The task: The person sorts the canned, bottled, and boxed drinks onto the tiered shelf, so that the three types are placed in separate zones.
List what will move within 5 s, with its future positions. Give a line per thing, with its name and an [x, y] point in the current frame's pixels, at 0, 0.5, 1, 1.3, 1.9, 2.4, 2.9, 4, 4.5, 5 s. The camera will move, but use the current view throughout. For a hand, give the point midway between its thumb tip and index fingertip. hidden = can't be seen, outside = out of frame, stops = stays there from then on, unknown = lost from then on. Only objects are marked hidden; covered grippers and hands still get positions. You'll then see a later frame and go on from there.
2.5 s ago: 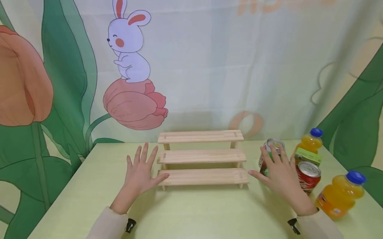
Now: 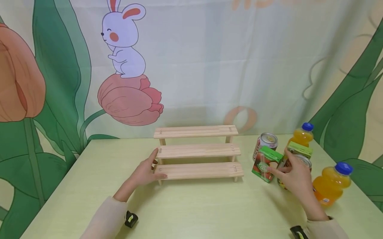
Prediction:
red and green juice box: [266, 164] [266, 165] [264, 165] [263, 165] [264, 165] [261, 159] [254, 154] [242, 142] [234, 137] [225, 132]
right hand: [270, 154] [267, 156] [264, 158] [266, 159] [267, 156] [266, 149] [261, 142] [248, 131] [242, 127] [234, 123]

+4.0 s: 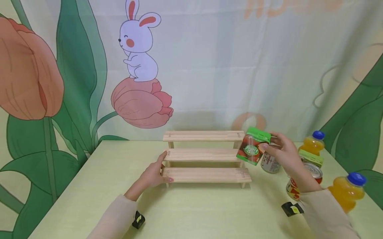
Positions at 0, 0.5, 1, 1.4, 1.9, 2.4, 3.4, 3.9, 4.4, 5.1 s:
red and green juice box: [253, 146] [246, 142] [237, 136] [231, 134] [224, 132] [216, 130] [200, 125] [194, 123] [192, 124] [190, 123]
right hand: [257, 136] [251, 132] [243, 128] [237, 126] [231, 124] [223, 122] [207, 117] [200, 115] [196, 115] [194, 113]

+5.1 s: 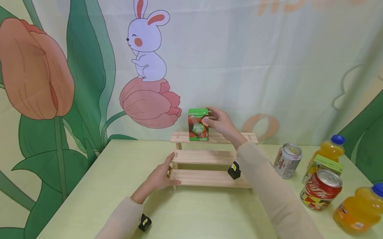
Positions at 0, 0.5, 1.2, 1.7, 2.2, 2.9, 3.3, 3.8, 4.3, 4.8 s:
right hand: [203, 114] [206, 115] [217, 123] [222, 130] [225, 136] [234, 142] [238, 146] [247, 150] [258, 154] [265, 158]

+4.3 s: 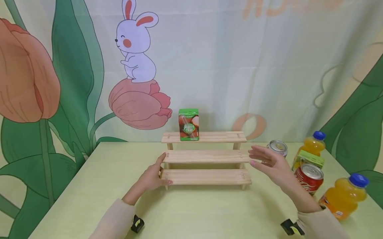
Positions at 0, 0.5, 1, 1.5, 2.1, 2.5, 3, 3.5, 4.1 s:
right hand: [246, 151] [253, 155] [264, 160] [272, 162] [271, 155] [271, 149] [272, 146] [284, 142] [294, 143]

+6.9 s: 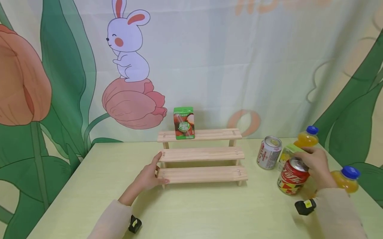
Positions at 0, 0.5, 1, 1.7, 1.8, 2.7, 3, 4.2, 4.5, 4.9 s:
yellow and light green juice box: hidden hidden [290, 155] [292, 153] [293, 153] [297, 149] [301, 147] [304, 137] [299, 137] [294, 137]

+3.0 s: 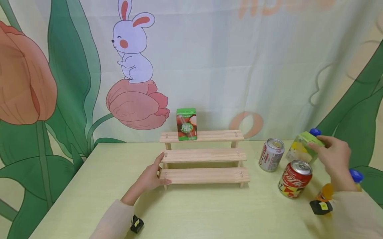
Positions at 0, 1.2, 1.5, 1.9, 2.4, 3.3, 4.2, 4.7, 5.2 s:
yellow and light green juice box: [304, 149] [306, 138] [300, 138] [296, 138] [290, 138] [275, 136] [260, 134] [252, 132] [247, 131]
right hand: [303, 137] [307, 124] [302, 124] [298, 123] [292, 123] [278, 121] [262, 119] [254, 118] [249, 117]

